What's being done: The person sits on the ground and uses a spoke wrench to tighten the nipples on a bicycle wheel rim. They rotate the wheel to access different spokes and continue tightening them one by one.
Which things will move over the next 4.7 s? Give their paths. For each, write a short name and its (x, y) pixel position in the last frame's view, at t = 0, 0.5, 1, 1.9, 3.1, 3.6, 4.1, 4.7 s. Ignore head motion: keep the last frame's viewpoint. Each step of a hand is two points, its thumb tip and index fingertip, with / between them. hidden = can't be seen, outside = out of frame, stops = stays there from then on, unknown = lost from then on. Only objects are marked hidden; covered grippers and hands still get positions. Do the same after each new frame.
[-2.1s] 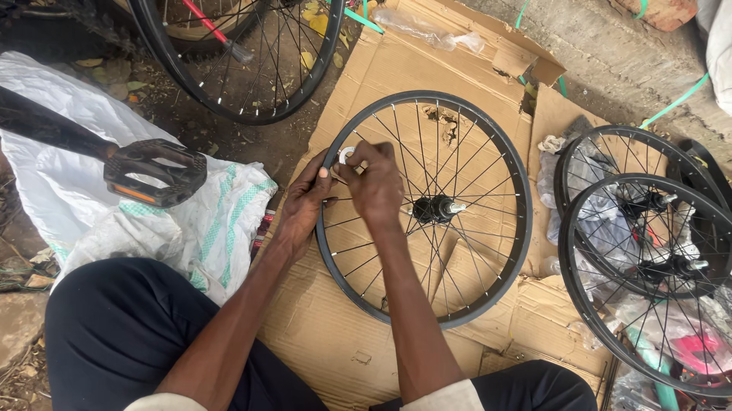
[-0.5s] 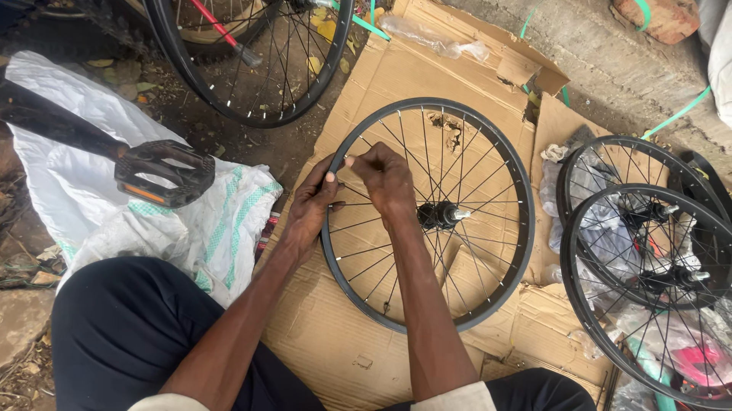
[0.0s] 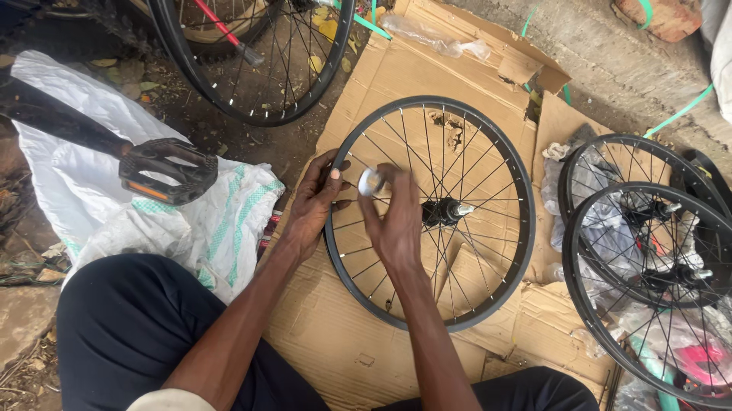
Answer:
round silver spoke wrench: (371, 182) (401, 205) (419, 266) (406, 248) (360, 176) (356, 175) (358, 169) (363, 167)
left hand: (339, 171)/(340, 154) (347, 195)/(351, 146) (357, 201)/(349, 166) (348, 197)/(357, 192) (329, 193)/(333, 190) (324, 195)/(330, 189) (329, 191)/(330, 186) (332, 184)/(336, 178)
right hand: (361, 195)/(376, 171) (392, 217)/(399, 191) (418, 272)/(426, 245) (384, 255)/(404, 236) (369, 177)/(366, 173) (351, 191)/(364, 171) (350, 181)/(367, 163) (361, 176)/(376, 167)

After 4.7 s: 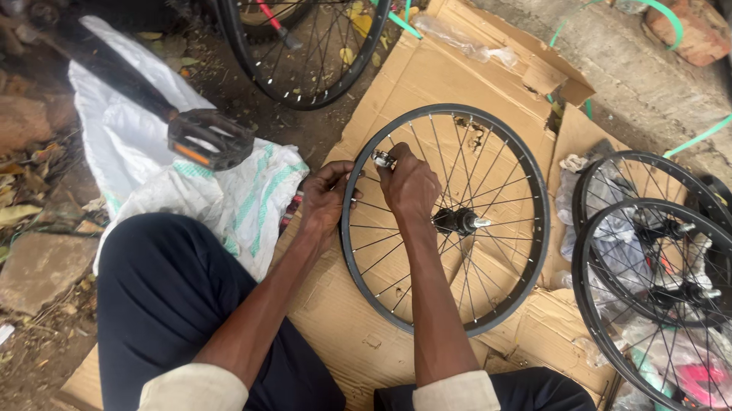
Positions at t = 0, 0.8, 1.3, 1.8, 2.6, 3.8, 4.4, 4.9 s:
round silver spoke wrench: (383, 160) (382, 159) (379, 160) (382, 161) (394, 149) stops
right hand: (380, 169)/(395, 161) (376, 167)/(395, 158) (373, 168)/(396, 162) (373, 166)/(384, 168) (394, 146)/(393, 148) stops

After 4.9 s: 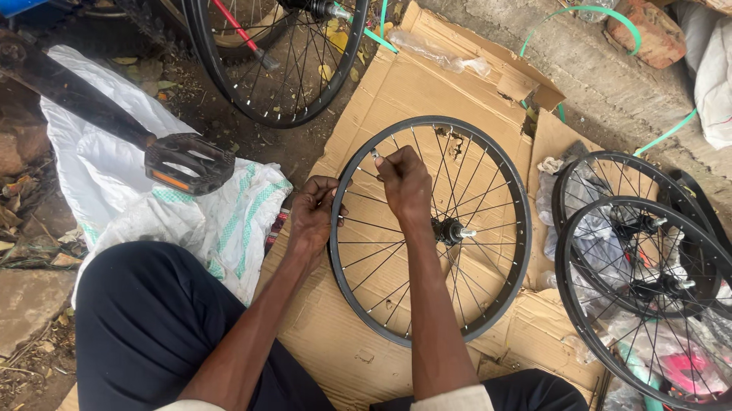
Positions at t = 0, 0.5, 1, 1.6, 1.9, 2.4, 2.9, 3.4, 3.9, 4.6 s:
right hand: (374, 158)/(386, 161) (372, 156)/(384, 165) (370, 159)/(382, 162) (360, 169)/(380, 159) (365, 161)/(382, 166) (365, 166)/(378, 161) (357, 164)/(371, 163) (363, 162)/(376, 158) (357, 167)/(382, 161) (360, 165)/(373, 167)

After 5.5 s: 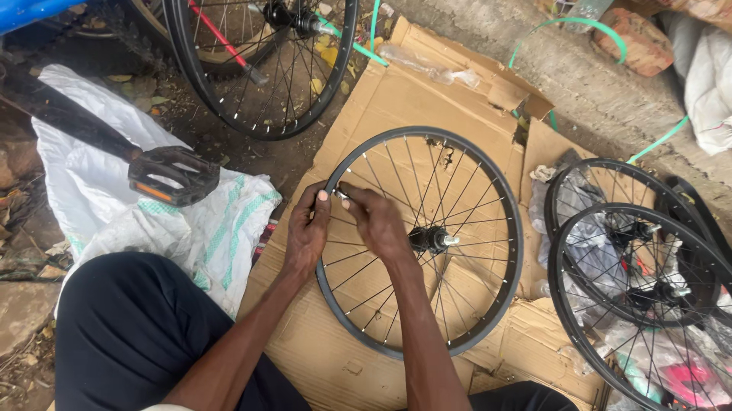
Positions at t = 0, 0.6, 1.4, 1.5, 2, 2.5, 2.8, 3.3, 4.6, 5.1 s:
round silver spoke wrench: (341, 195) (344, 190) (347, 191) (347, 192) (344, 195) (357, 195) (338, 213) (336, 213) (358, 183) (358, 178)
right hand: (345, 203)/(344, 184) (342, 198)/(349, 189) (338, 202)/(355, 182) (340, 201)/(352, 183) (337, 200)/(347, 192) (345, 204)/(362, 186) (335, 225)/(343, 203) (334, 220)/(350, 217) (353, 188)/(375, 182) (354, 185)/(363, 188)

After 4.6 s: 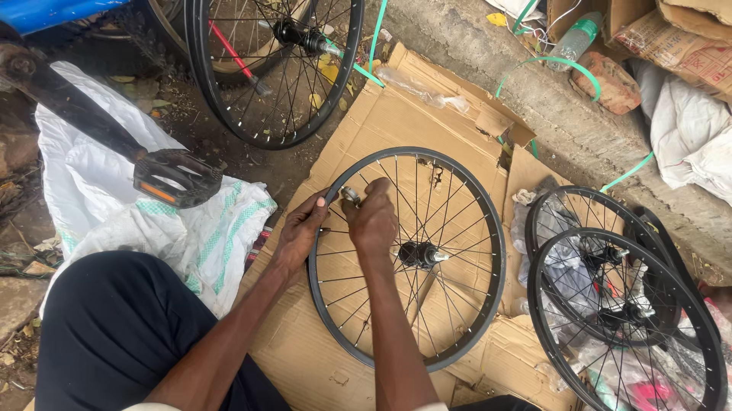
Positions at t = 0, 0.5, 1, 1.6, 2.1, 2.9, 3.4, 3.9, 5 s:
round silver spoke wrench: (350, 196) (350, 191) (352, 195) (346, 195) (351, 194) (347, 198) (337, 204) (338, 217) (329, 202)
left hand: (325, 201)/(335, 194) (326, 201)/(336, 194) (325, 202)/(332, 194) (324, 201)/(333, 193) (327, 201)/(334, 193) (325, 202)/(332, 194) (320, 203)/(330, 195) (320, 204)/(325, 204) (322, 254)/(306, 211)
right hand: (345, 201)/(367, 197) (347, 198)/(355, 201) (351, 190)/(357, 195) (342, 200)/(364, 199) (345, 197)/(353, 197) (353, 184)/(352, 200) (342, 208)/(343, 200) (338, 228)/(341, 213) (320, 213)/(331, 199)

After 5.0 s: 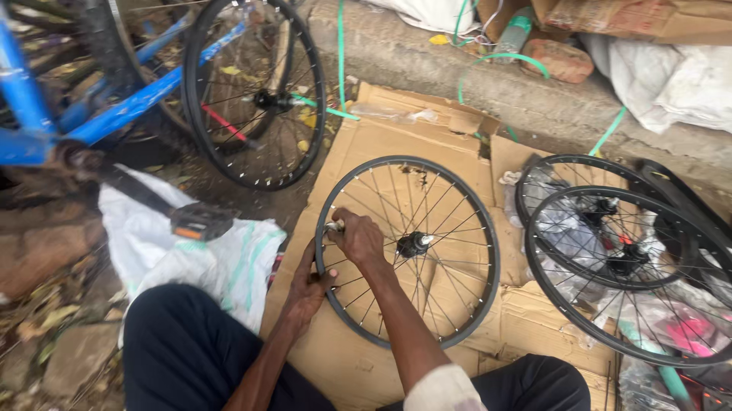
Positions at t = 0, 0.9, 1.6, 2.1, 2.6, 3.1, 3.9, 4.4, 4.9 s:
left hand: (338, 272)/(318, 239) (341, 265)/(326, 236) (337, 257)/(327, 233) stops
right hand: (329, 237)/(337, 223) (335, 236)/(343, 220) (339, 225)/(352, 221) (339, 227)/(346, 220) (336, 230)/(346, 218) (338, 229)/(345, 221) (341, 225)/(355, 220) (342, 225)/(356, 219) (342, 220)/(354, 214)

